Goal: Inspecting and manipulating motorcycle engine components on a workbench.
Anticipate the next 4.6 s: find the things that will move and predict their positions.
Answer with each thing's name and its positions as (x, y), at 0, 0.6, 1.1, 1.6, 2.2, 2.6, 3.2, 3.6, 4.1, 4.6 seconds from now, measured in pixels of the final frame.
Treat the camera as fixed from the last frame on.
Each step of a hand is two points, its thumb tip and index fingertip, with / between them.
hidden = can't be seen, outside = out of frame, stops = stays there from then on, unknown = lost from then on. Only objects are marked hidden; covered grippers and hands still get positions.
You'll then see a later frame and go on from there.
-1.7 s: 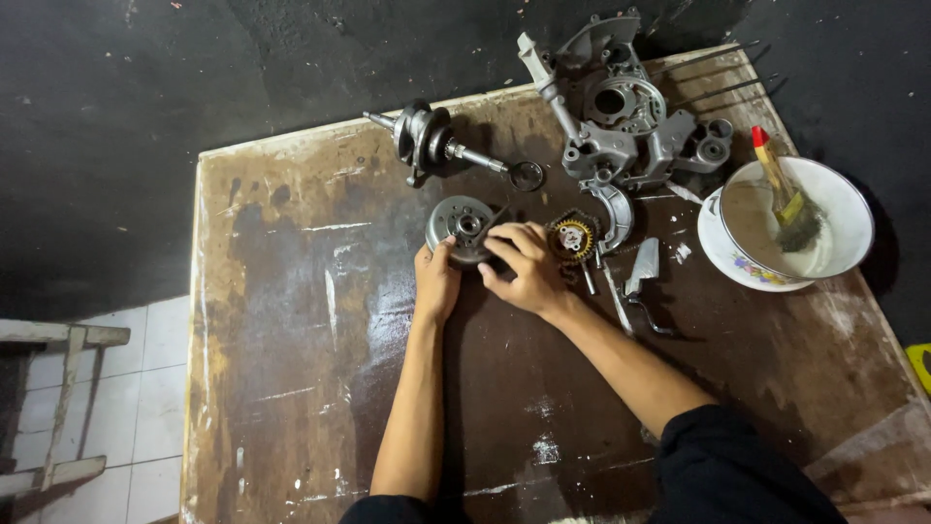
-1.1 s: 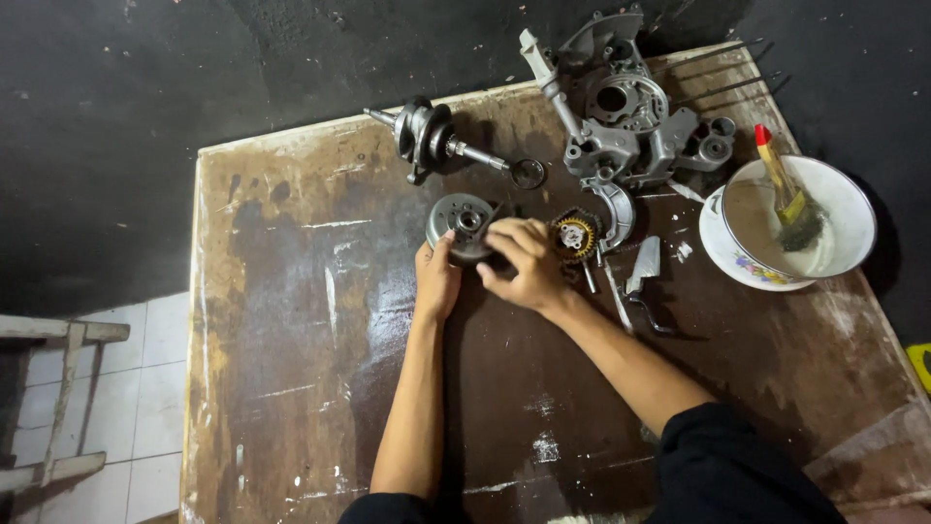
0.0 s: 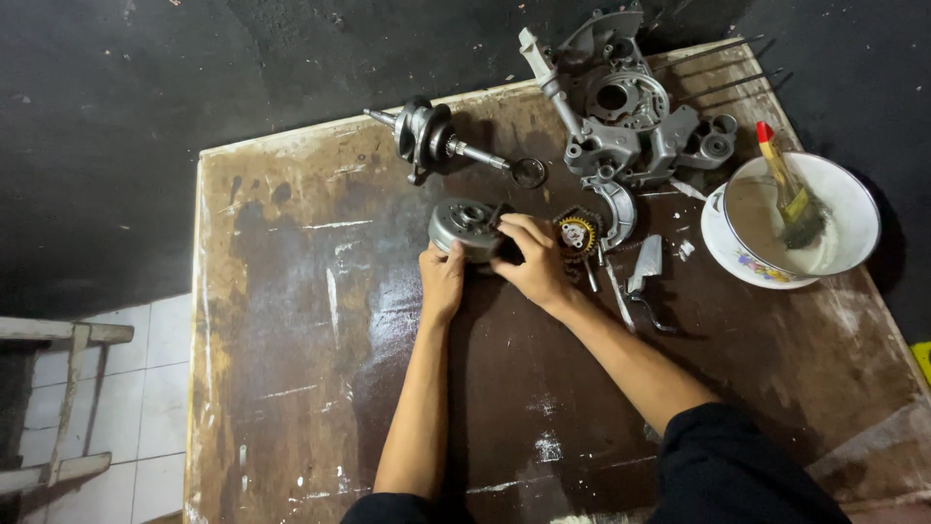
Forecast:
left hand: (459, 240)/(468, 243) (455, 237)/(475, 236) (490, 256)/(487, 252) (492, 256)/(484, 248) (497, 258)/(488, 247) (493, 256)/(486, 249) (477, 248)/(480, 248) (478, 249)/(481, 245) (481, 250)/(482, 250) (472, 247)/(475, 243)

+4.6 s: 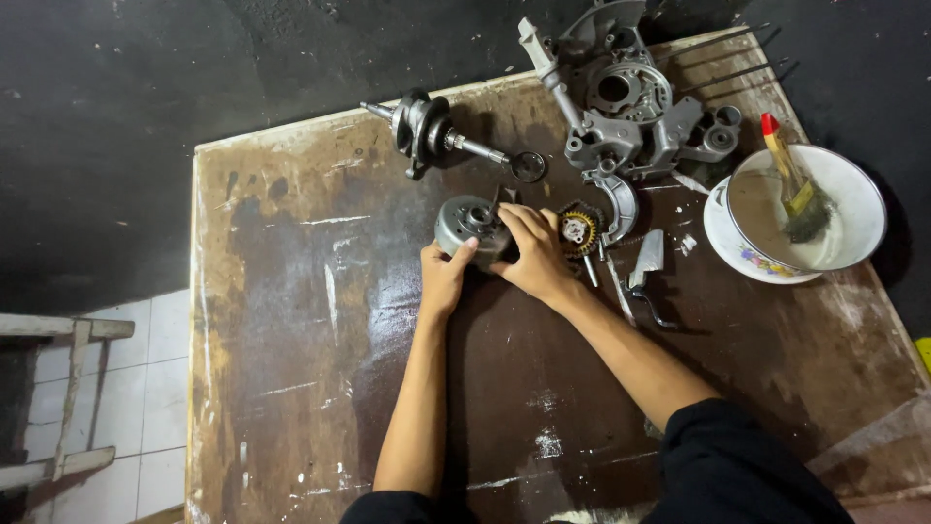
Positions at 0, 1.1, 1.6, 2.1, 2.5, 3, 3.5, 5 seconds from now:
left hand: (472, 241)/(475, 237) (446, 230)/(466, 225) stops
right hand: (487, 261)/(498, 210) (487, 268)/(496, 225) (486, 270)/(495, 231) (485, 270)/(495, 225) (486, 271)/(496, 223) (487, 271)/(494, 231) (484, 272)/(496, 221) (486, 274)/(491, 228)

